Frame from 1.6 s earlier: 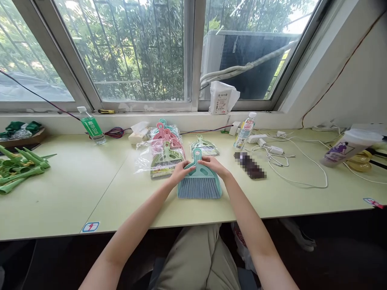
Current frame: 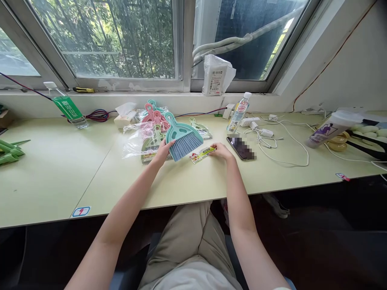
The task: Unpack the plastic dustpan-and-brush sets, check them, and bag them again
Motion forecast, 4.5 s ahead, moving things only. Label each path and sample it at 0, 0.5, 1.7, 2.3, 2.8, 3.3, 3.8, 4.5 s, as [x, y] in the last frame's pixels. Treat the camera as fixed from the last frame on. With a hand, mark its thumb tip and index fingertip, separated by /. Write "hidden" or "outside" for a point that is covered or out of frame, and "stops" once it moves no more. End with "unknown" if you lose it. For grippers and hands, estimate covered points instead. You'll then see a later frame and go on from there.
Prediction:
teal dustpan: [183, 138] [186, 140] [183, 134] [187, 133] [181, 141] [178, 144] [177, 146] [185, 137]
teal hand brush: [182, 139] [185, 141] [182, 134] [187, 132] [181, 141] [178, 143] [177, 146] [184, 136]
yellow printed label card: [203, 153] [200, 139] [189, 141] [195, 137] [188, 142] [186, 144] [184, 147] [189, 140]
clear plastic bag: [135, 143] [135, 143] [135, 143] [138, 140] [146, 133] [145, 134] [159, 133] [170, 127]
left hand: [175, 140]/[174, 137] [181, 142]/[180, 139] [180, 144]/[174, 132] [154, 135]/[149, 131] [153, 137]/[153, 130] [147, 134]/[147, 131] [161, 136]/[164, 131] [169, 136]/[162, 125]
right hand: [207, 154]/[209, 149] [198, 141]/[199, 139] [198, 136]/[199, 132] [194, 137]/[196, 137] [189, 143]/[190, 141] [187, 145]/[188, 142] [185, 147]/[186, 144] [190, 141]/[192, 140]

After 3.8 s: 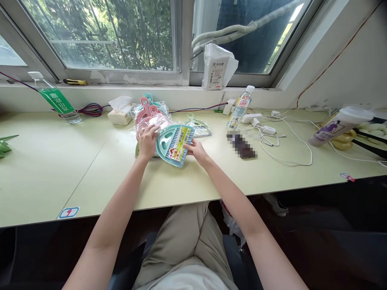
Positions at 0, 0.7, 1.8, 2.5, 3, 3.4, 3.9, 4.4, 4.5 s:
teal dustpan: [174, 143] [181, 133] [184, 130] [185, 130] [184, 131] [184, 131] [182, 128] [173, 126] [177, 130]
teal hand brush: [173, 143] [181, 132] [184, 129] [184, 129] [183, 130] [183, 130] [181, 127] [172, 125] [177, 129]
yellow printed label card: [181, 144] [186, 137] [189, 137] [189, 137] [188, 138] [187, 137] [185, 138] [176, 132] [180, 136]
clear plastic bag: [154, 129] [164, 123] [183, 124] [185, 128] [185, 134] [185, 133] [183, 132] [174, 129] [179, 132]
left hand: [156, 132]/[160, 126] [164, 132]/[157, 120] [176, 136]/[179, 135] [182, 143]/[182, 138] [179, 142]/[176, 136] [182, 142]/[177, 136] [179, 142]/[173, 131] [165, 138]/[166, 135] [168, 141]/[169, 137]
right hand: [182, 144]/[183, 141] [187, 137]/[189, 136] [190, 136]/[192, 136] [190, 138]/[193, 135] [188, 140]/[192, 135] [188, 141]/[192, 134] [196, 132]/[196, 135] [195, 136]/[194, 129] [196, 134]/[198, 126]

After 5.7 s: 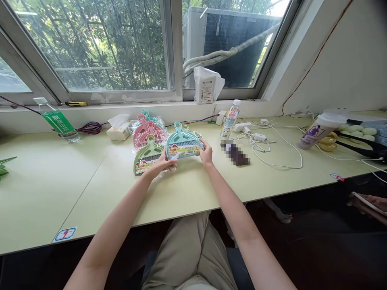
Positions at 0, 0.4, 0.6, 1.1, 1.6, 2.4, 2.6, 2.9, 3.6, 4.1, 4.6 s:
teal dustpan: [183, 143] [180, 142] [175, 144] [195, 146] [183, 138] stops
teal hand brush: [183, 142] [180, 141] [176, 143] [195, 145] [184, 137] stops
yellow printed label card: [184, 150] [181, 150] [177, 153] [195, 153] [185, 144] stops
clear plastic bag: [184, 145] [180, 144] [176, 146] [195, 148] [184, 140] stops
green dustpan: [148, 157] [148, 157] [148, 157] [148, 157] [148, 157] [157, 163] [170, 154] [173, 145] [174, 142] [174, 145] [180, 145]
green hand brush: [149, 156] [149, 156] [149, 156] [149, 156] [149, 156] [158, 162] [171, 153] [173, 144] [174, 141] [173, 144] [179, 144]
yellow printed label card: [146, 167] [146, 167] [146, 167] [146, 167] [146, 167] [167, 164] [171, 164] [173, 159] [178, 152] [180, 152] [184, 150]
clear plastic bag: [148, 160] [148, 160] [148, 160] [148, 160] [148, 160] [155, 166] [169, 156] [172, 148] [173, 145] [148, 144] [124, 152]
left hand: [177, 160]/[175, 148] [174, 154]/[170, 146] [170, 152]/[168, 150] [178, 175]/[182, 157] [175, 176]/[182, 162] [186, 171]/[189, 164] [176, 156]/[171, 143] [164, 147]/[163, 145] [167, 149]/[170, 146] [156, 142]/[161, 144] [127, 147]/[109, 144]
right hand: [197, 146]/[198, 139] [196, 145]/[197, 138] [189, 149]/[193, 141] [206, 149]/[209, 145] [199, 141]/[203, 136] [176, 162]/[176, 161] [180, 154]/[180, 148] [186, 147]/[187, 141] [183, 147]/[184, 148] [183, 149]/[186, 150] [189, 147]/[191, 147]

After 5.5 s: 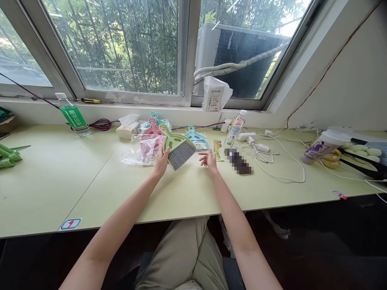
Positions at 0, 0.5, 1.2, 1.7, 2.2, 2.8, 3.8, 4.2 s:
green dustpan: [178, 148] [186, 157] [177, 155] [177, 160] [177, 161] [178, 157] [190, 170] [190, 174]
green hand brush: [178, 149] [188, 155] [206, 155] [206, 163] [205, 170] [205, 160] [190, 169] [190, 172]
left hand: [168, 146]/[169, 141] [186, 160]/[185, 150] [163, 148]/[165, 154] [164, 154]/[163, 156] [165, 153]/[163, 156] [164, 151]/[166, 150] [186, 161]/[187, 159] [187, 164]/[187, 165]
right hand: [210, 147]/[199, 155] [190, 151]/[191, 153] [210, 147]/[210, 148] [209, 152]/[210, 152] [202, 162]/[202, 161] [204, 153]/[207, 153] [189, 157]/[191, 155] [189, 161]/[192, 158]

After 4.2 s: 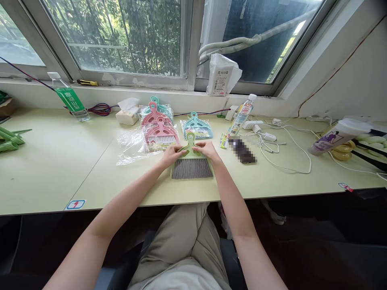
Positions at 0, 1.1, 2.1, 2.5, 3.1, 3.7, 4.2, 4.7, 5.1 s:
green dustpan: [191, 161] [179, 137] [184, 139] [181, 133] [186, 134] [182, 140] [180, 145] [179, 146] [182, 137]
green hand brush: [191, 160] [179, 138] [183, 138] [181, 132] [186, 133] [181, 139] [179, 144] [179, 146] [181, 136]
yellow printed label card: [224, 141] [217, 144] [188, 146] [185, 141] [190, 140] [187, 142] [184, 147] [182, 148] [185, 141]
clear plastic bag: [132, 147] [132, 147] [132, 147] [132, 147] [129, 147] [143, 136] [141, 134] [152, 132] [166, 118]
left hand: [188, 151]/[188, 152] [173, 137]/[171, 136] [182, 144]/[179, 137] [178, 140]/[175, 131] [151, 137]/[141, 136] [158, 134]/[156, 134] [157, 132]/[156, 132] [168, 135]/[167, 136] [159, 128]/[148, 121]
right hand: [190, 148]/[194, 146] [220, 146]/[222, 141] [195, 139]/[195, 136] [191, 139]/[195, 134] [192, 139]/[195, 139] [189, 142]/[191, 141] [188, 145]/[189, 143] [185, 146]/[186, 144] [188, 142]/[189, 141]

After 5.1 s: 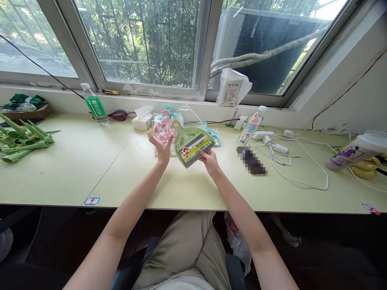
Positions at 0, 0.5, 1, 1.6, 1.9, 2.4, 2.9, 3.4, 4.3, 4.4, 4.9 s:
green dustpan: [192, 143] [199, 139] [199, 139] [199, 139] [199, 141] [201, 143] [200, 142] [199, 137] [196, 138] [191, 140] [189, 143]
green hand brush: [192, 143] [199, 139] [199, 138] [198, 138] [198, 140] [200, 142] [200, 141] [199, 137] [195, 138] [191, 139] [188, 142]
clear plastic bag: [179, 126] [195, 131] [198, 133] [198, 134] [199, 137] [202, 141] [201, 143] [200, 140] [197, 141] [192, 142] [190, 146]
left hand: [172, 134]/[162, 127] [187, 143]/[190, 143] [193, 148]/[193, 143] [191, 147]/[189, 140] [193, 151]/[191, 146] [196, 153]/[194, 142] [195, 153]/[192, 139] [194, 152]/[197, 145] [173, 135]/[188, 135] [170, 135]/[188, 136] [177, 138]/[193, 141]
right hand: [198, 149]/[199, 148] [203, 147]/[205, 146] [204, 147]/[206, 146] [204, 148]/[207, 146] [207, 146]/[208, 146] [212, 146]/[212, 147] [214, 145]/[211, 147] [203, 149]/[208, 144] [201, 149]/[205, 145] [198, 152]/[202, 146] [196, 155]/[199, 147]

